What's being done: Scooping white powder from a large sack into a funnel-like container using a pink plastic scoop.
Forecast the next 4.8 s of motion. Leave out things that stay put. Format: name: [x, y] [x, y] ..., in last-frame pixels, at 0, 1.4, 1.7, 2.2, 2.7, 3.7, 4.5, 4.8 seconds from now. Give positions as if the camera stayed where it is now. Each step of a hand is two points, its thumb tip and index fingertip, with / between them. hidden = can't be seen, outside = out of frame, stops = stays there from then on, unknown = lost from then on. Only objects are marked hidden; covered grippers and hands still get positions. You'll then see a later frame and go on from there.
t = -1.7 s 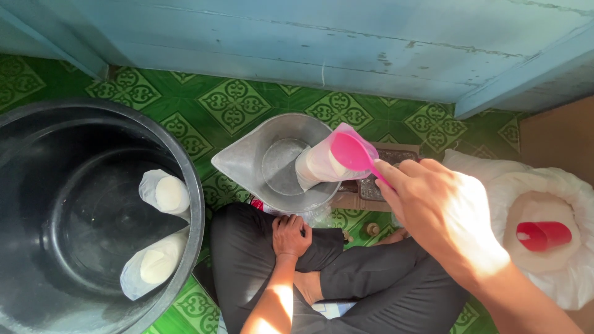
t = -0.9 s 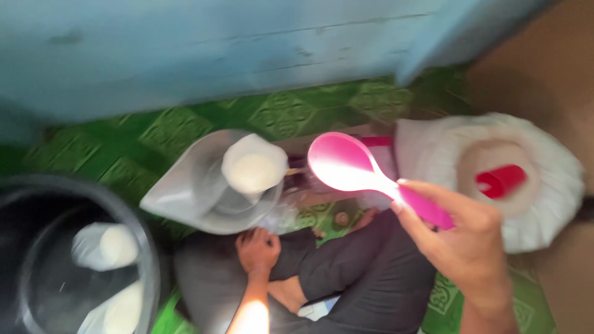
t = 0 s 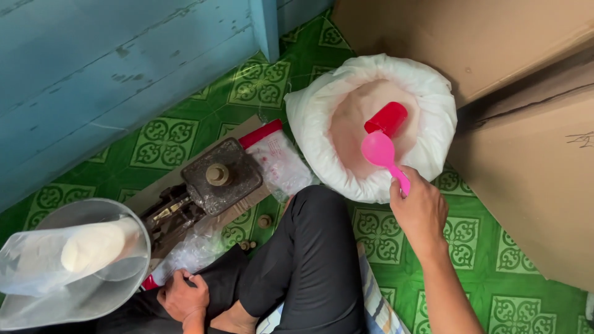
pink plastic scoop: [386, 161] [370, 166] [373, 166] [375, 164] [374, 166] [244, 195] [20, 285] [18, 288]
left hand: [189, 277]/[186, 277] [191, 279]/[188, 278] [191, 279]/[190, 280] [191, 279]/[190, 279] [191, 279]/[191, 280] [183, 286]/[180, 288] [175, 291]/[170, 295] [175, 291]/[170, 295]
right hand: [398, 183]/[400, 168] [385, 190]/[386, 178] [383, 190]/[389, 178] [379, 189]/[389, 180] [384, 190]/[390, 181] [278, 209]/[274, 181] [39, 290]/[27, 263] [35, 298]/[28, 266]

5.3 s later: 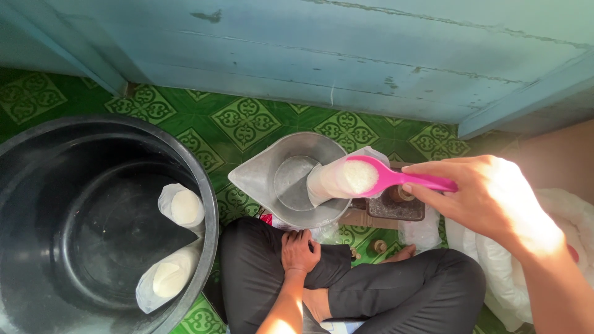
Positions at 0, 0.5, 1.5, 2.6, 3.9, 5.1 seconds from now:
pink plastic scoop: [392, 177] [386, 176] [394, 174] [383, 179] [518, 253] [589, 298]
left hand: [311, 239]/[308, 239] [311, 239]/[308, 239] [312, 238]/[308, 237] [312, 238]/[309, 237] [312, 240]/[309, 240] [540, 318]/[532, 316]
right hand: [414, 189]/[413, 169] [407, 190]/[407, 168] [418, 187]/[418, 167] [409, 195]/[403, 179] [535, 290]/[542, 276] outside/[593, 322]

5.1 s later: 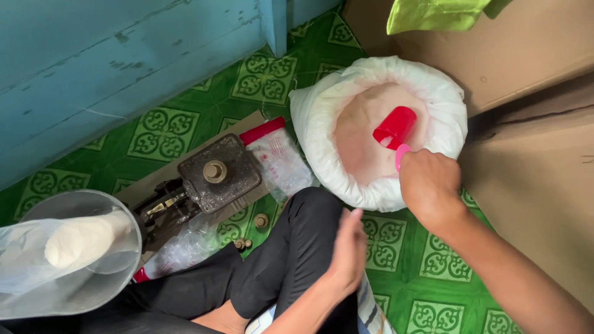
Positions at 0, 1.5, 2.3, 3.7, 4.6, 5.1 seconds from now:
pink plastic scoop: [402, 156] [373, 145] [377, 170] [385, 158] [356, 163] [356, 140]
left hand: [357, 216]/[366, 208] [372, 187]/[349, 184] [366, 182]/[345, 177] [361, 178]/[335, 171] [349, 163]/[315, 167] [351, 160]/[318, 166]
right hand: [415, 170]/[414, 175] [386, 156]/[382, 151] [391, 169]/[388, 171] [417, 161]/[408, 161] [361, 161]/[356, 162] [372, 140]/[375, 149]

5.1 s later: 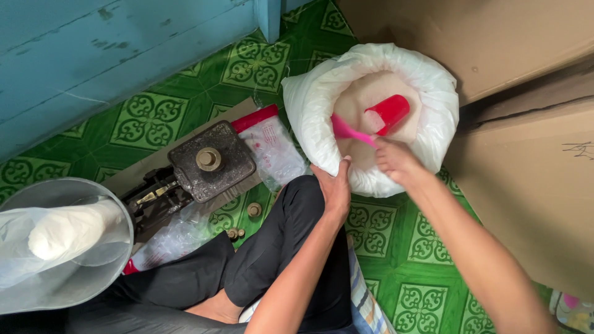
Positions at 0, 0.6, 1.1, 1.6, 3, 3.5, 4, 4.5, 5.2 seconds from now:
pink plastic scoop: [355, 135] [387, 158] [356, 148] [355, 135] [357, 150] [379, 152] [371, 159] [376, 165] [376, 165]
red plastic cup: [387, 114] [387, 114] [387, 114] [387, 114] [387, 114] [387, 114] [387, 114] [385, 114] [396, 97]
left hand: [349, 154]/[315, 160] [348, 155]/[314, 162] [350, 155]/[314, 161] [350, 157]/[319, 159] [350, 157]/[312, 157] [349, 162]/[310, 157] [350, 174]/[304, 155] stops
right hand: [371, 134]/[374, 144] [406, 165]/[399, 159] [364, 147]/[360, 143] [378, 130]/[375, 131] [366, 146]/[363, 146] [395, 149]/[395, 151] [392, 181]/[384, 168] [376, 133]/[404, 103] [395, 125]/[413, 79]

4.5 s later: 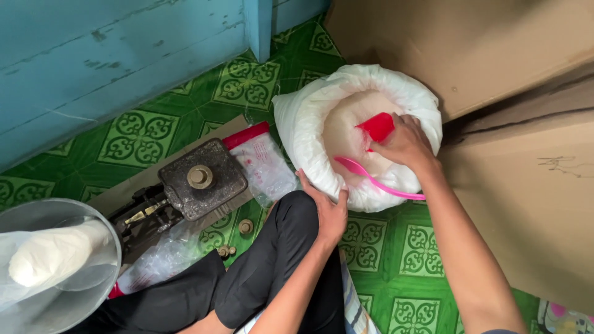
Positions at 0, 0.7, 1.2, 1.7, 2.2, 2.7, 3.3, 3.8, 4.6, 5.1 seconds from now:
pink plastic scoop: [371, 179] [371, 179] [371, 179] [371, 179] [371, 179] [363, 170] [375, 160] [360, 154] [368, 173] [373, 173]
red plastic cup: [376, 129] [387, 113] [377, 107] [364, 107] [370, 108] stops
left hand: [345, 188]/[301, 171] [344, 186]/[301, 169] [344, 186]/[301, 170] [343, 187]/[300, 169] [346, 187]/[301, 170] [343, 184]/[300, 172] [327, 181]/[297, 173] [330, 181]/[300, 172] [340, 333]/outside unknown
right hand: [368, 147]/[395, 118] [387, 139]/[402, 95] [375, 134]/[392, 89] [368, 133]/[379, 87] [387, 160]/[388, 157] [378, 186]/[384, 184] [381, 177]/[379, 173] [369, 166]/[366, 160] [385, 195]/[378, 192] [383, 193]/[382, 185]

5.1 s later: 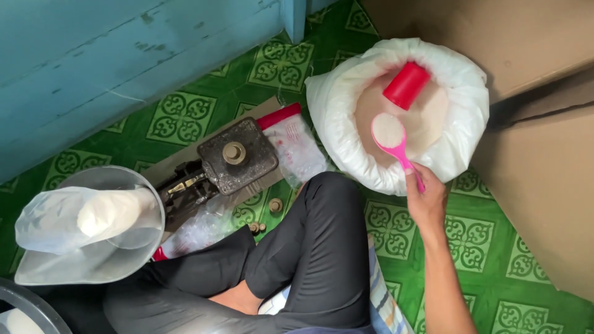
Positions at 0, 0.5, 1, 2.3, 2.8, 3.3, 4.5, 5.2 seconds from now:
pink plastic scoop: [399, 151] [400, 150] [397, 144] [379, 152] [223, 203] [119, 223] [21, 258] [2, 263]
right hand: [409, 172]/[408, 164] [406, 172]/[409, 160] [408, 168]/[405, 159] [402, 172]/[411, 160] [262, 217]/[256, 190] [154, 223]/[135, 198] [43, 255]/[30, 232] [19, 261]/[13, 238]

